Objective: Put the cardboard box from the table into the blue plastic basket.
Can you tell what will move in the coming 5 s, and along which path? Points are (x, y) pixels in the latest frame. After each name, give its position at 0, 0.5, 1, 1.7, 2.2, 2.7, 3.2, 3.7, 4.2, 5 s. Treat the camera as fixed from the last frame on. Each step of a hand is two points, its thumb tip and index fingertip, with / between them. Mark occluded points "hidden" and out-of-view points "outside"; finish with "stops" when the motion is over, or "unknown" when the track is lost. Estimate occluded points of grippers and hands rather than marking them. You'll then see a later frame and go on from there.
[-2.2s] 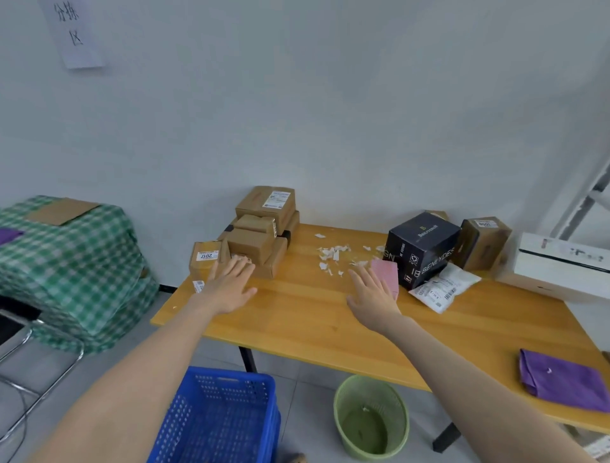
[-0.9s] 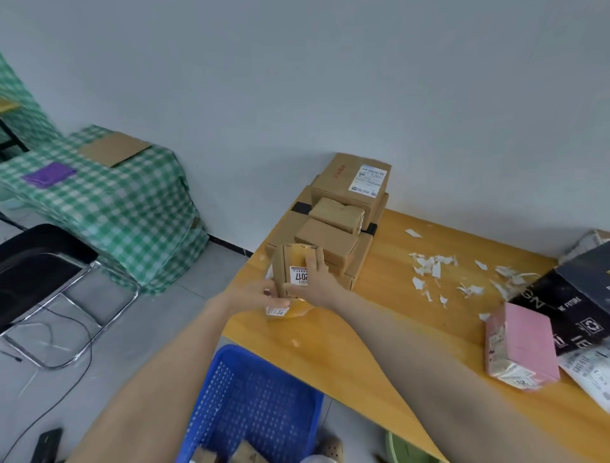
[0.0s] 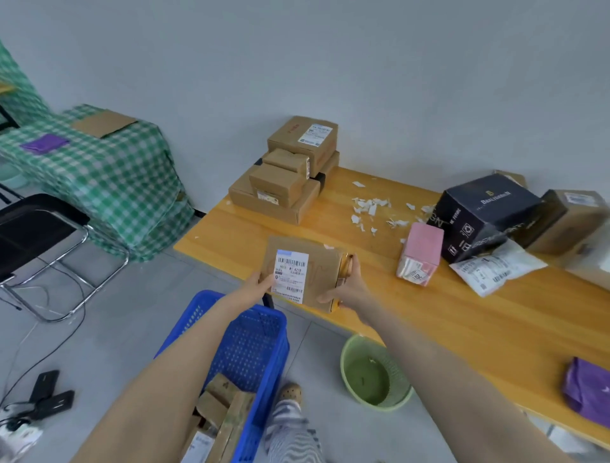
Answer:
taped cardboard box labeled 2017: (305, 274) (297, 299) (212, 296) (193, 271) (257, 230) (264, 231) (225, 259) (190, 312) (224, 348) (245, 367)
small white paper scrap: (329, 247) (325, 283) (263, 279) (265, 269) hidden hidden hidden hidden hidden hidden
left hand: (276, 273)/(266, 273) (254, 265)/(252, 284) (199, 292)/(198, 290) (190, 257)/(189, 270) (243, 223)/(237, 237) (250, 225)/(245, 240) (207, 261)/(212, 263) (165, 321)/(181, 303) (203, 346)/(209, 338) (231, 377)/(233, 353)
right hand: (314, 303)/(353, 254) (320, 337)/(346, 272) (234, 299)/(271, 269) (268, 273)/(265, 267) (370, 218)/(373, 206) (358, 230)/(365, 227) (251, 257)/(259, 272) (203, 318)/(221, 317) (240, 354)/(251, 353) (241, 379)/(260, 364)

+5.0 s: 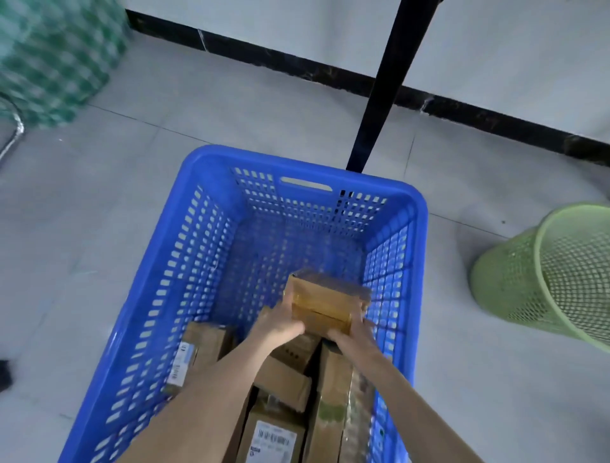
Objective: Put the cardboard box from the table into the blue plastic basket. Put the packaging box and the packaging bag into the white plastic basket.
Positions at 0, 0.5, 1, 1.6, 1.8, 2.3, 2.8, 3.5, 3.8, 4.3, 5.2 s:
taped cardboard box labeled 2017: (326, 304) (322, 303) (321, 306) (327, 308) (322, 320) (325, 366) (325, 366) hidden hidden hidden hidden
left hand: (305, 327)/(291, 278) (294, 315)/(290, 275) (294, 307)/(285, 273) (303, 327)/(305, 290) (296, 312)/(299, 279) unknown
right hand: (329, 330)/(354, 293) (338, 335)/(352, 303) (333, 321)/(355, 295) (330, 328)/(345, 310) (346, 331)/(351, 304) unknown

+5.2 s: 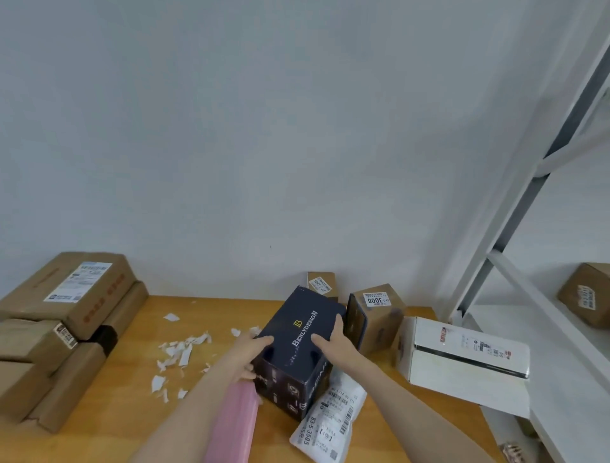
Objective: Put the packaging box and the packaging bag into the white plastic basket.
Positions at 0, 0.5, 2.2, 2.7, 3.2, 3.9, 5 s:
navy BENLYDESIGN box: (298, 350) (273, 323) outside outside outside hidden outside
left hand: (275, 339)/(266, 339) (250, 327)/(245, 328) unknown
right hand: (312, 333)/(339, 309) (277, 331)/(305, 299) outside outside unknown

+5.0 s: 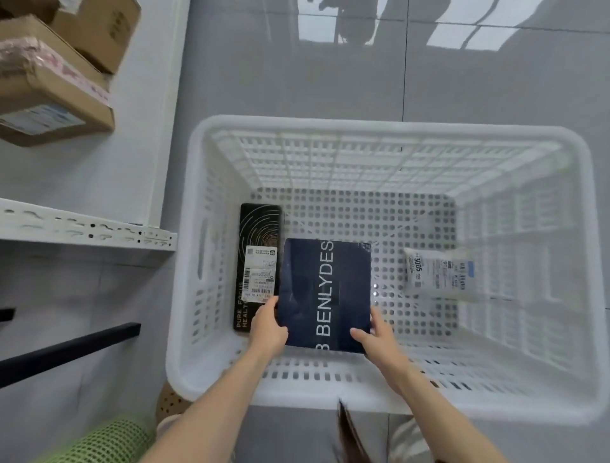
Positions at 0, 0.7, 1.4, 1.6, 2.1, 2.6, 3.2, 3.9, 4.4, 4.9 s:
left hand: (280, 332)/(278, 298) (288, 326)/(293, 326) (164, 315)/(120, 97) unknown
right hand: (349, 328)/(358, 301) (337, 320)/(345, 296) (312, 223)/(262, 76) unknown

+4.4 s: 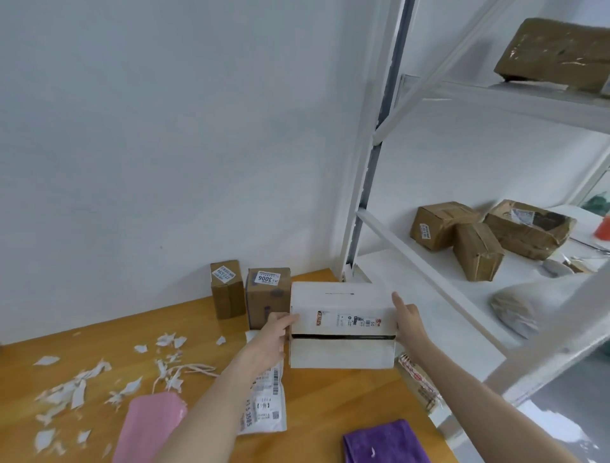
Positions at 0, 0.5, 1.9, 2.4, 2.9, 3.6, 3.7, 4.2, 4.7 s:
white box with black stripe: (342, 325) (323, 432) outside outside outside outside outside outside outside
left hand: (302, 316)/(297, 316) (259, 437)/(260, 410) outside outside outside outside outside outside outside
right hand: (391, 291)/(391, 308) (391, 450)/(397, 444) unknown

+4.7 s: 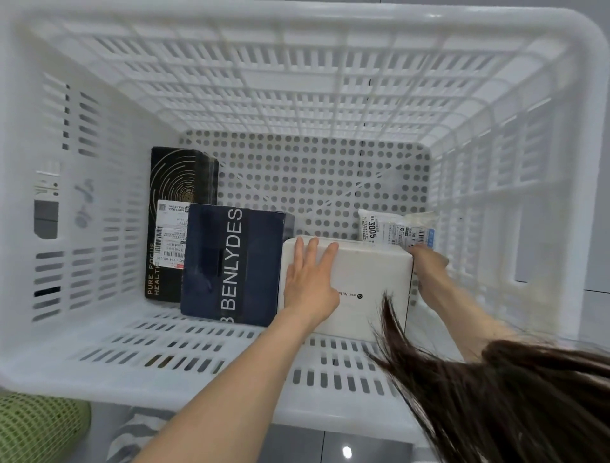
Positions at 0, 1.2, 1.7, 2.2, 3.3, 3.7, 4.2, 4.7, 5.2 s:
white box with black stripe: (345, 289) (344, 287) (342, 303) (342, 303) hidden hidden hidden hidden hidden
small white mailer bag labeled 3005: (398, 232) (395, 204) (395, 204) (395, 204) hidden hidden hidden hidden hidden
left hand: (321, 284)/(332, 235) (293, 311)/(298, 269) (189, 227)/(170, 123) unknown
right hand: (402, 250)/(405, 251) (392, 270)/(393, 231) (434, 237)/(471, 137) unknown

